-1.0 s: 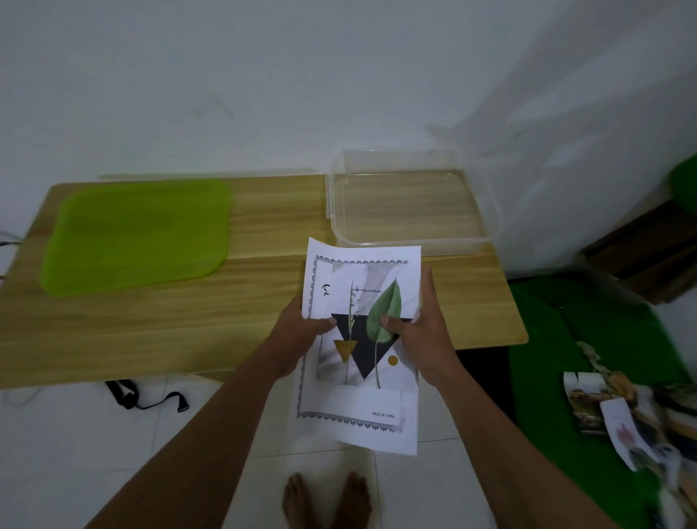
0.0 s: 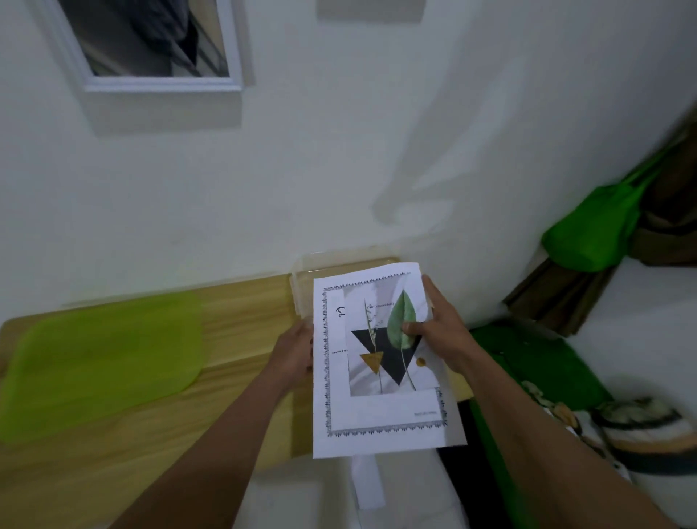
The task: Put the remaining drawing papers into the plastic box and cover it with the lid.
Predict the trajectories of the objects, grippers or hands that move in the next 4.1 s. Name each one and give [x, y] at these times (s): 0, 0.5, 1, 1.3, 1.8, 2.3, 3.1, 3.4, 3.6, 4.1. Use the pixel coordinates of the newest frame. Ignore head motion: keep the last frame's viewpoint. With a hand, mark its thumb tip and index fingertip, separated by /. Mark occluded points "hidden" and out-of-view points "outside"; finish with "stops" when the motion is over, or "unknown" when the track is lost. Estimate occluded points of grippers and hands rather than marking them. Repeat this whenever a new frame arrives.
stack of drawing papers with leaf print: [381, 358] [409, 312] [383, 282] [368, 292] [358, 299] [359, 307] [364, 301] [359, 296] stops
green plastic lid: [103, 362] [103, 362] [103, 362] [103, 362] [103, 362] [103, 362] [103, 362] [103, 362] [103, 362] [120, 358]
left hand: [313, 327]/[321, 326] [324, 327]/[302, 301] [337, 330]/[299, 299] [336, 333]/[297, 296] [335, 333]/[297, 294] [341, 336]/[298, 291] [336, 324]/[295, 293] [270, 314]/[238, 297] [193, 327]/[162, 312] [50, 373]/[13, 357]
right hand: [404, 328]/[419, 277] [415, 274]/[404, 232] [377, 253]/[342, 232] [360, 266]/[326, 248] [349, 271]/[320, 257] [352, 283]/[335, 270] [349, 284]/[336, 268] [316, 284]/[303, 266] [255, 291]/[253, 274] [167, 337]/[185, 314]

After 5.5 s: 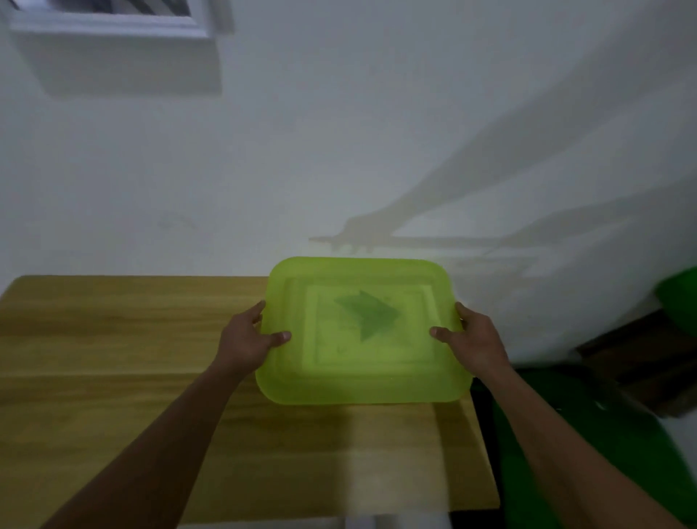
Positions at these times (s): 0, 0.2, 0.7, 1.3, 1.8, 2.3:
green plastic lid: [363, 330] [379, 330] [378, 317] [380, 315] [381, 315] [388, 313]
left hand: [291, 339]/[266, 302] [313, 336]/[289, 305] [317, 322]/[294, 295] [326, 319]/[296, 284] [325, 319]/[298, 282] [273, 344]/[272, 322]
right hand: [428, 329]/[457, 303] [442, 329]/[467, 305] [440, 315]/[461, 295] [436, 316]/[459, 290] [430, 319]/[453, 284] [469, 309]/[475, 273]

